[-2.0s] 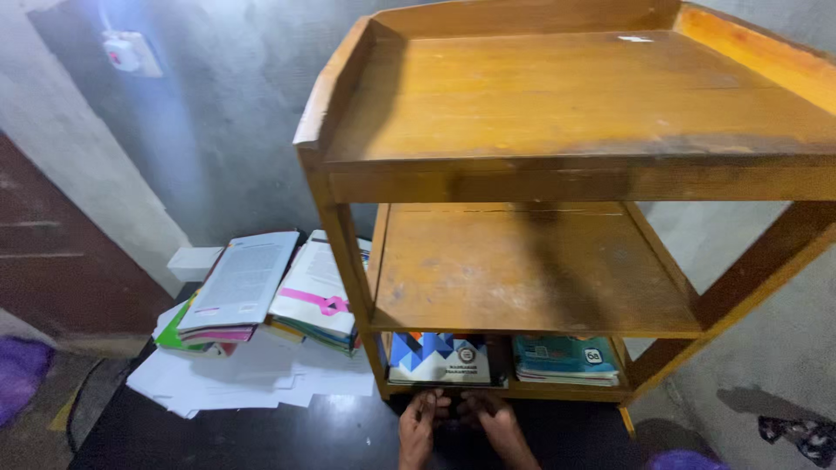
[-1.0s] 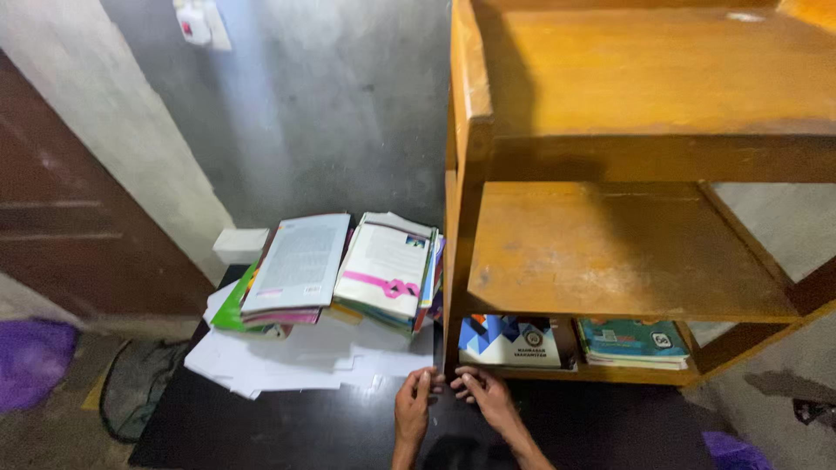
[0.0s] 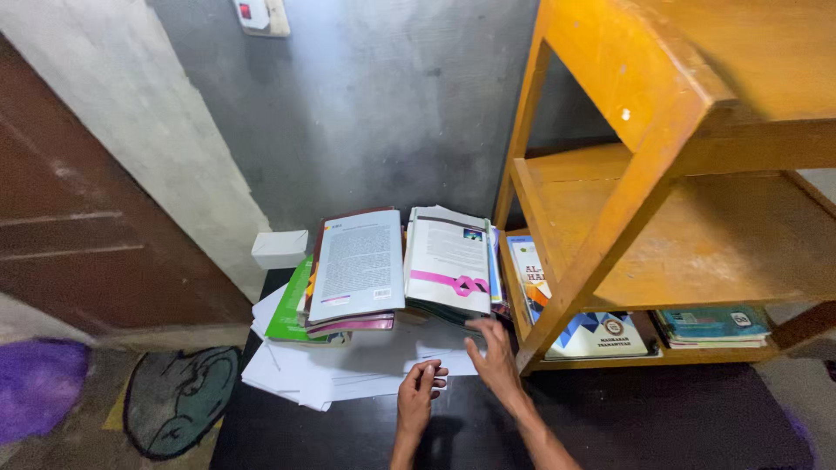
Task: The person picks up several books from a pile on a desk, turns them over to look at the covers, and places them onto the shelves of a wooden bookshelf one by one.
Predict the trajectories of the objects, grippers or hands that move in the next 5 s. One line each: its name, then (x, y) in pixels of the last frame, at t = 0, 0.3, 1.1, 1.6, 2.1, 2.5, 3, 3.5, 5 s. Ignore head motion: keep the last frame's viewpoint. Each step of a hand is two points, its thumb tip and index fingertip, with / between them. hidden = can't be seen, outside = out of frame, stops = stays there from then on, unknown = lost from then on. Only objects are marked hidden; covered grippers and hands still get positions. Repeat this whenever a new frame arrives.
white and pink Pendidikan Pancasila textbook: (449, 262) (449, 262) (471, 261) (407, 288) (393, 279) (388, 290) (394, 292) (407, 282) (381, 279)
left hand: (429, 367)/(439, 363) (427, 358)/(436, 353) (408, 318)/(437, 323) (378, 323)/(388, 323) (363, 312)/(377, 314) (365, 320)/(380, 321) (364, 324)/(374, 316) (365, 298)/(381, 291) (355, 308)/(371, 310)
right hand: (467, 341)/(471, 324) (442, 308)/(455, 270) (482, 297)/(470, 285) (461, 311)/(454, 305) (359, 321)/(362, 295) (392, 264)/(412, 243) (384, 245)/(403, 225) (464, 290)/(449, 293) (400, 253)/(417, 231)

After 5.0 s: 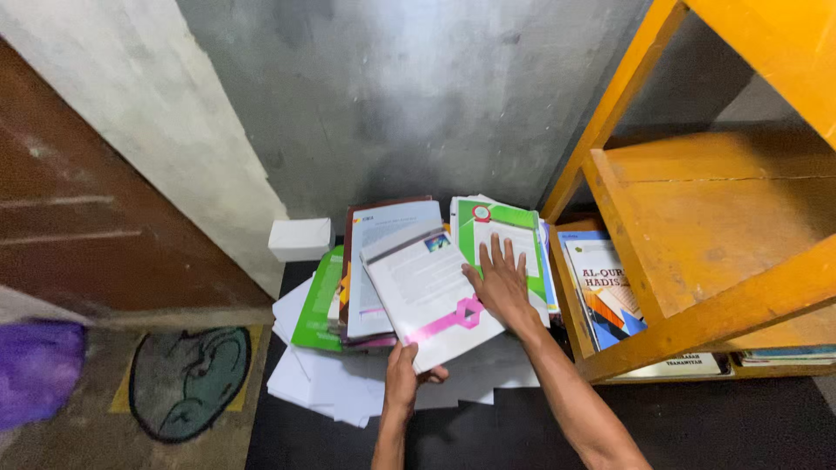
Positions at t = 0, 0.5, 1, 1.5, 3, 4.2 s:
white and pink Pendidikan Pancasila textbook: (431, 298) (430, 309) (415, 275) (470, 276) (457, 299) (469, 303)
left hand: (410, 342)/(427, 342) (400, 348)/(410, 328) (474, 346)/(460, 300) (495, 348)/(499, 330) (455, 318)/(467, 321) (448, 322)/(458, 315)
right hand: (461, 273)/(478, 244) (426, 255)/(441, 227) (484, 313)/(456, 305) (515, 309)/(478, 314) (505, 307)/(468, 307) (498, 321)/(488, 308)

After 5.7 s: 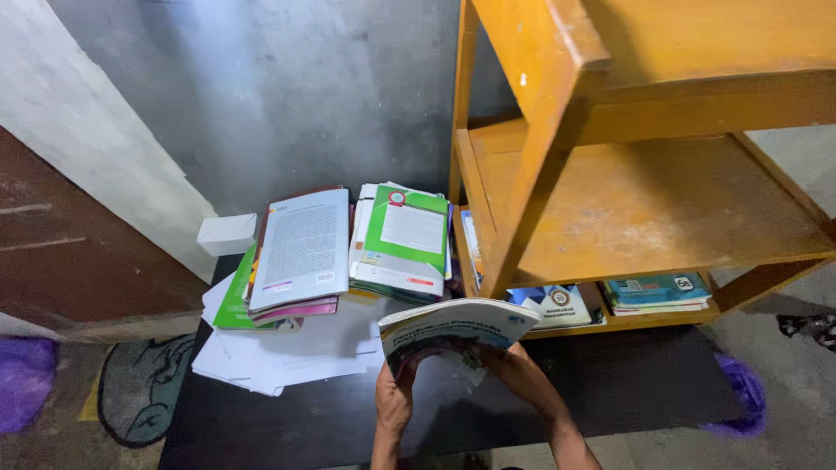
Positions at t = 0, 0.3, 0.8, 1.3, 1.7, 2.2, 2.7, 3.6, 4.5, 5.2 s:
white and pink Pendidikan Pancasila textbook: (455, 332) (475, 326) (525, 326) (573, 326) (599, 323) (659, 327) (679, 340) (672, 290) (670, 288) (664, 295)
left hand: (412, 361)/(414, 346) (440, 364)/(443, 353) (498, 367)/(500, 354) (553, 369)/(553, 367) (585, 363)/(586, 354) (648, 376)/(645, 355) (664, 364)/(671, 364) (671, 322)/(670, 329) (673, 296)/(672, 311) (659, 317)/(662, 319)
right hand: (479, 353)/(478, 340) (508, 350)/(506, 339) (565, 356)/(555, 344) (620, 350)/(608, 345) (650, 344)/(635, 339) (720, 347)/(703, 335) (732, 339)/(712, 334) (734, 316)/(721, 319) (723, 293)/(707, 307) (701, 307)/(684, 309)

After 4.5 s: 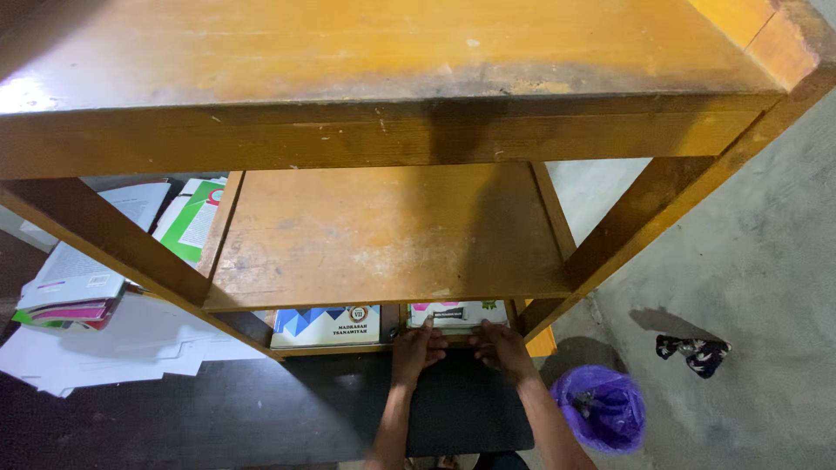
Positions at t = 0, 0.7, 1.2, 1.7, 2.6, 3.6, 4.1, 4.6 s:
green textbook with mosque cover: (193, 222) (193, 222) (193, 222) (193, 222) (193, 222) (186, 249) (97, 253) (103, 272)
left hand: (429, 321)/(439, 336) (372, 344)/(394, 346) (228, 366)/(267, 360) (107, 388)/(160, 374) outside/(43, 373) outside/(36, 336) outside/(10, 301) outside/(18, 314)
right hand: (486, 322)/(476, 335) (437, 336)/(429, 337) (316, 354)/(315, 347) (218, 365)/(215, 363) (87, 360)/(92, 355) (98, 304)/(115, 288) (44, 291)/(53, 284) (74, 289)/(88, 272)

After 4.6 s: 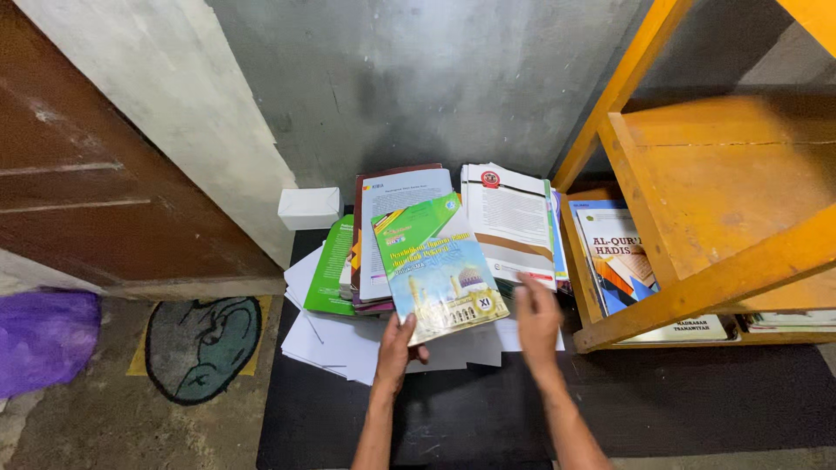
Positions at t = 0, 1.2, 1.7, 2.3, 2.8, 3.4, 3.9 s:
green textbook with mosque cover: (439, 268) (439, 272) (433, 254) (500, 232) (441, 258) (437, 259) (432, 274)
left hand: (411, 319)/(418, 316) (407, 313)/(421, 314) (432, 307)/(450, 300) (418, 307)/(429, 292) (395, 297)/(414, 297) (402, 306)/(413, 295) (372, 291)/(401, 289)
right hand: (517, 293)/(518, 275) (440, 217)/(459, 197) (506, 294)/(462, 308) (478, 282)/(463, 243) (399, 318)/(395, 287) (389, 251)/(396, 222) (443, 260)/(456, 235)

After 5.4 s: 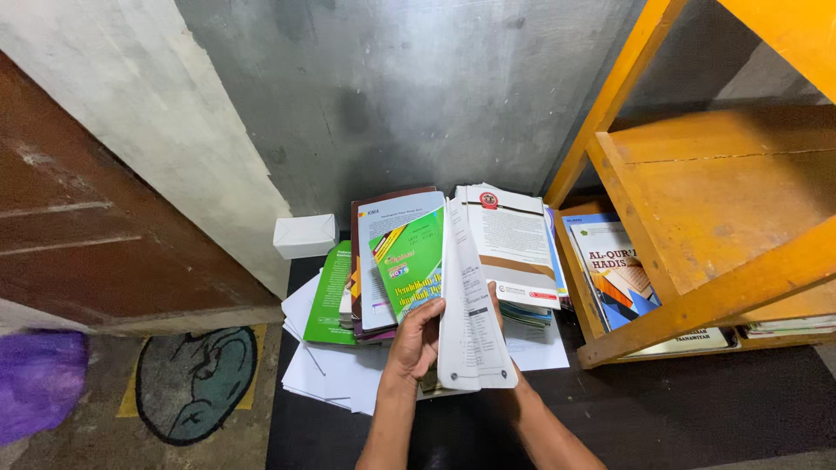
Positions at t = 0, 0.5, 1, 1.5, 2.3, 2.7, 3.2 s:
green textbook with mosque cover: (438, 290) (434, 291) (444, 329) (481, 299) (538, 330) (582, 343) (635, 363)
left hand: (438, 302)/(453, 299) (438, 302)/(454, 297) (448, 305)/(460, 295) (452, 344)/(452, 335) (488, 379)/(497, 375) (533, 399)/(539, 392) (581, 416)/(586, 400)
right hand: (485, 310)/(451, 321) (491, 291)/(451, 297) (476, 319)/(466, 317) (519, 325)/(506, 321) (555, 384)/(550, 376) (605, 391)/(592, 385) (674, 402)/(639, 385)

